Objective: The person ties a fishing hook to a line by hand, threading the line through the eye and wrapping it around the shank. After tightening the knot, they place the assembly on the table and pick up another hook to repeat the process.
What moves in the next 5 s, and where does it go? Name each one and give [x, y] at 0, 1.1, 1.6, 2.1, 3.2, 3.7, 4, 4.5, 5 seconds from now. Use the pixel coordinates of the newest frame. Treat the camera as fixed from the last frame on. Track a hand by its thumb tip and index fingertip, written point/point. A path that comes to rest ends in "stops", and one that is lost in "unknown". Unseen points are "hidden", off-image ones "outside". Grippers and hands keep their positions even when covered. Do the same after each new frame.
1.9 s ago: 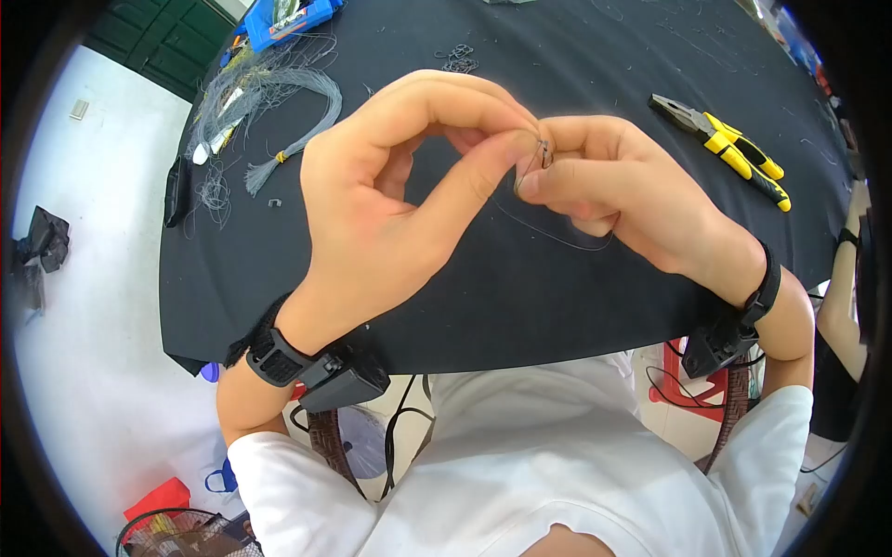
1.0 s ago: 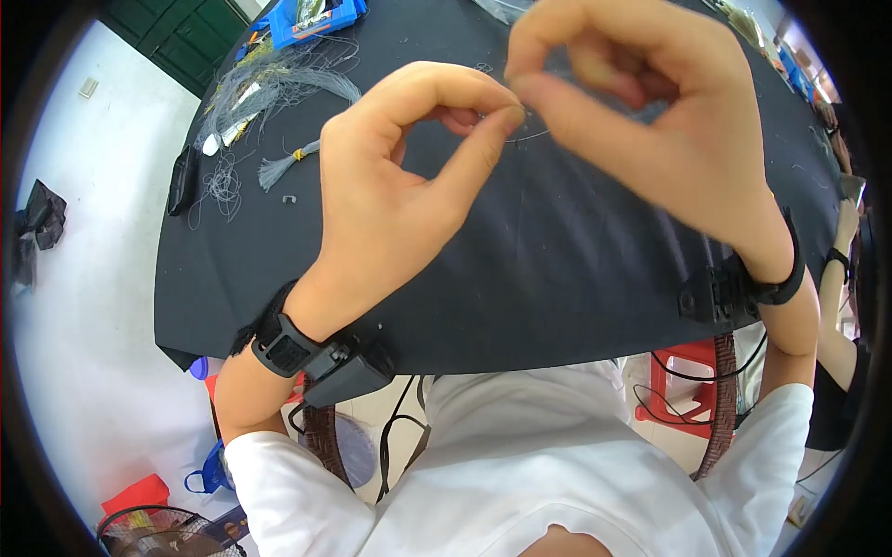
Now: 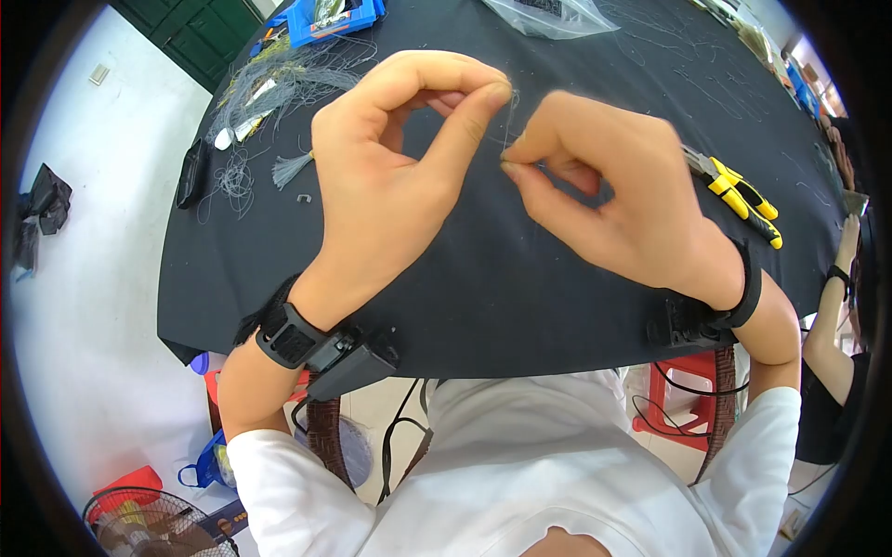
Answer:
small metal fishing hook: [513, 102] [531, 127] [538, 164] [534, 143] [537, 134] [517, 111] [561, 157] [505, 100] [550, 150]
thin gray fishing line: [507, 128] [535, 206] [550, 157] [531, 128] [529, 116] [512, 132] [576, 137] [499, 141] [576, 152]
left hand: [486, 104]/[494, 82] [501, 108]/[503, 90] [525, 146]/[528, 127] [506, 126]/[514, 107] [498, 119]/[509, 103] [493, 116]/[498, 100] [528, 145]/[538, 131] [485, 104]/[492, 88] [522, 139]/[533, 125]
right hand: [532, 166]/[532, 159] [524, 164]/[527, 173] [567, 120]/[573, 119] [522, 148]/[536, 158] [528, 139]/[531, 148] [539, 162]/[533, 154] [568, 80]/[563, 66] [522, 163]/[512, 164] [548, 98]/[547, 85]

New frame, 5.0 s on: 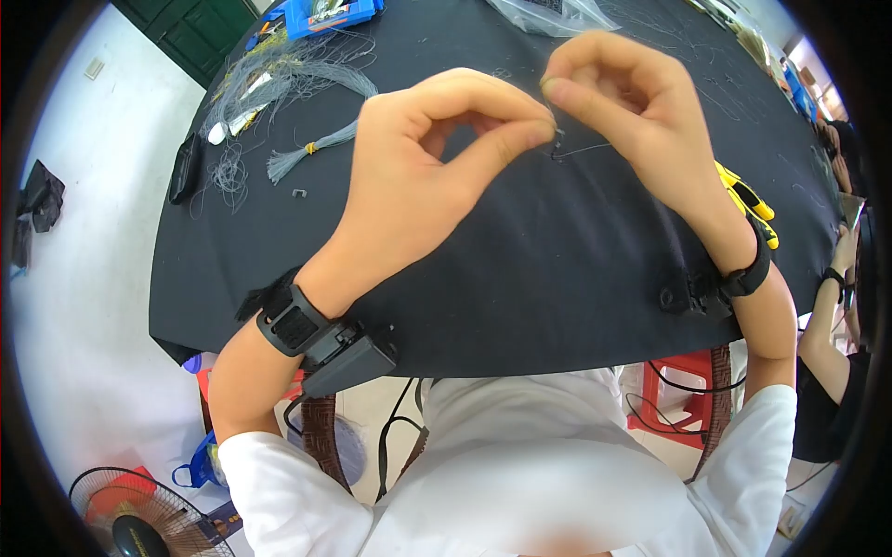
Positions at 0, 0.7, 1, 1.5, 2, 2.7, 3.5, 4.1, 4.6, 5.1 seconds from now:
small metal fishing hook: [556, 146] [522, 120] [505, 186] [508, 97] [521, 117] [561, 123] [571, 201] [561, 236] hidden hidden
thin gray fishing line: [583, 149] [508, 140] [498, 127] [502, 177] [498, 189] [527, 95] [514, 120] [539, 201] [502, 65] [502, 60]
left hand: [529, 134]/[540, 121] [503, 107]/[506, 89] [479, 74]/[480, 61] [485, 74]/[493, 63] [477, 91]/[484, 75] [454, 66]/[459, 51] [456, 50]/[453, 35] [486, 70]/[479, 40] [473, 64]/[475, 41] [485, 65]/[482, 40]
right hand: [555, 94]/[554, 81] [521, 167]/[513, 171] [516, 175]/[501, 175] [533, 115]/[505, 106] [541, 119]/[539, 131] [585, 136]/[587, 149] [605, 205]/[591, 193] [524, 86]/[499, 84] [528, 77]/[504, 80] [520, 77]/[511, 71]

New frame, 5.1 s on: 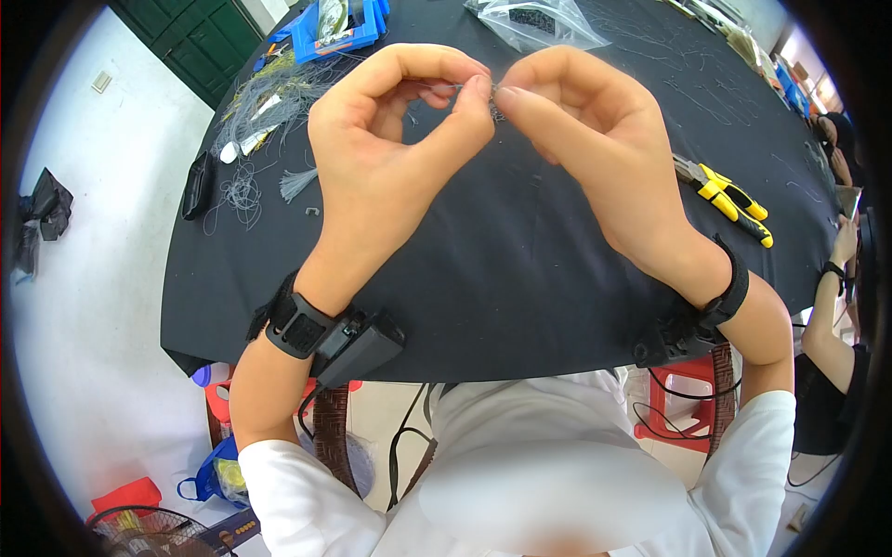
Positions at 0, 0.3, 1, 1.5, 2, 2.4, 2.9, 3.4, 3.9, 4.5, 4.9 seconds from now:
thin gray fishing line: [495, 89] [491, 82] [492, 87] [505, 90] [524, 108] [531, 111] [534, 107] [537, 115] [539, 115] [533, 123] [541, 117]
left hand: [481, 94]/[478, 72] [478, 81]/[474, 66] [478, 86]/[478, 75] [488, 92]/[489, 75] [496, 109]/[506, 91] [493, 116]/[509, 99] [499, 117]/[511, 101] [497, 116]/[514, 100] [499, 126]/[520, 104] [497, 129]/[514, 110] [502, 129]/[521, 106]
right hand: [511, 104]/[504, 98] [502, 95]/[513, 99] [501, 99]/[510, 102] [520, 104]/[519, 99] [542, 117]/[532, 110] [550, 122]/[535, 116] [552, 116]/[531, 124] [555, 129]/[540, 119] [553, 124]/[542, 127] [560, 135]/[549, 124] [561, 132]/[554, 117]

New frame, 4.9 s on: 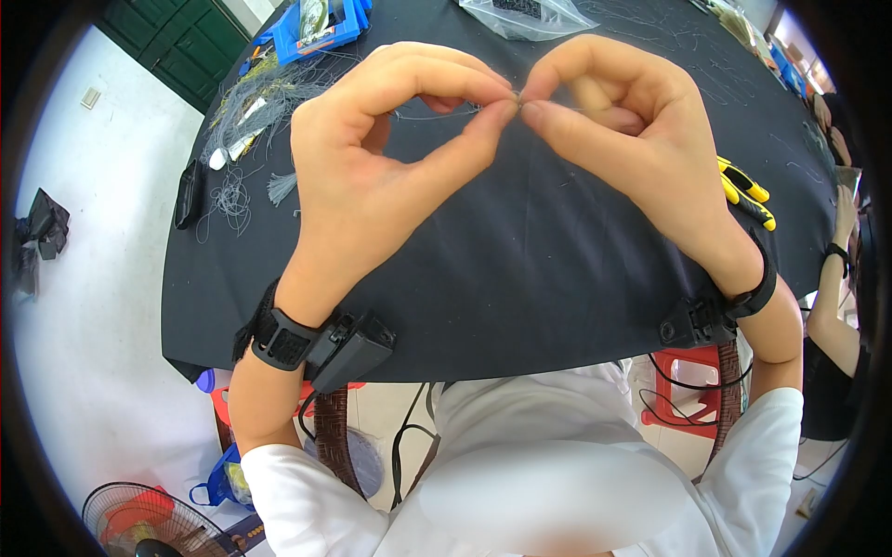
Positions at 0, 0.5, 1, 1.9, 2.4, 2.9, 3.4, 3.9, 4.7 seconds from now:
small metal fishing hook: [565, 182] [567, 192] [569, 202] [590, 200] [575, 201] [559, 202] hidden hidden hidden
right hand: [542, 116]/[534, 101] [542, 114]/[529, 99] [539, 103]/[523, 109] [547, 123]/[530, 113] [558, 109]/[536, 92] [544, 110]/[527, 97] [540, 107]/[534, 104] [546, 119]/[534, 120] [533, 116]/[516, 98]

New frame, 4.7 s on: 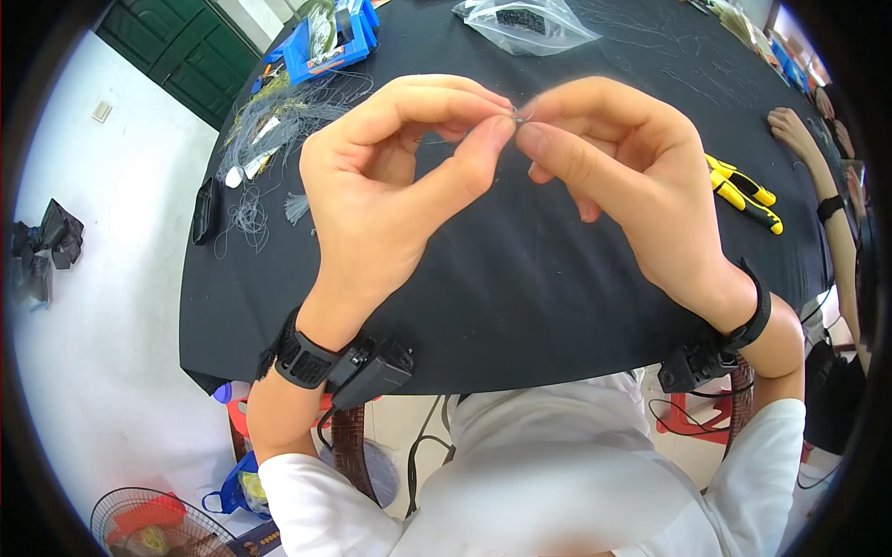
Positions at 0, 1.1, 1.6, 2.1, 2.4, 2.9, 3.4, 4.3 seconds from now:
small metal fishing hook: hidden hidden [500, 221] [499, 219] [523, 230] [563, 249] [600, 268] [645, 284]
thin gray fishing line: [517, 118] [537, 135] [532, 141] [521, 138] [529, 147] [522, 146] [549, 151] [579, 211]
left hand: [487, 138]/[495, 114] [501, 145]/[515, 126] [507, 146]/[515, 121] [502, 145]/[500, 118] [496, 147]/[507, 130] [427, 92]/[426, 75] [399, 80]/[399, 66] [496, 142]/[512, 113]
right hand: [536, 143]/[520, 124] [540, 146]/[535, 167] [535, 183]/[533, 176] [550, 158]/[530, 123] [546, 163]/[537, 153] [611, 219]/[614, 216] [674, 249]/[681, 242] [553, 138]/[539, 119]

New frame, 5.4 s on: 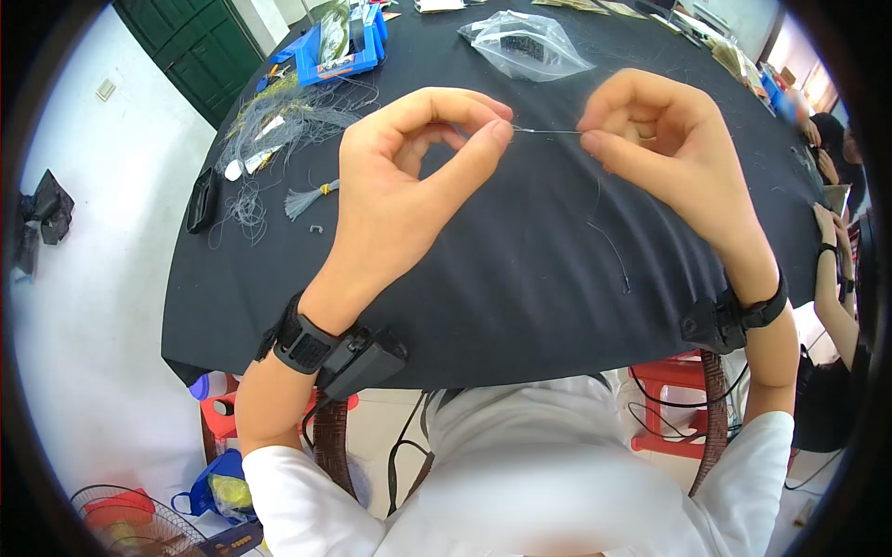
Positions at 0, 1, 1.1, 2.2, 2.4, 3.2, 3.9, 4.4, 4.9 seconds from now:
thin gray fishing line: [571, 134] hidden hidden [777, 184] hidden hidden hidden hidden hidden
thin gray fishing line: hidden hidden hidden hidden hidden [718, 98] [416, 183] [424, 263] [427, 267]
left hand: [497, 136]/[500, 125] [515, 174]/[522, 193] [515, 178]/[521, 196] [501, 188]/[510, 201] [497, 189]/[507, 201] [459, 115]/[475, 132] [441, 98]/[455, 96] [489, 154]/[500, 167] [478, 154]/[482, 171]
right hand: [597, 147]/[596, 139] [744, 42]/[740, 40] [747, 44]/[745, 43] [792, 198]/[788, 190] [779, 194]/[775, 189] [610, 9]/[608, 3] [522, 130]/[509, 129] [510, 149]/[498, 147] [511, 142]/[510, 130]

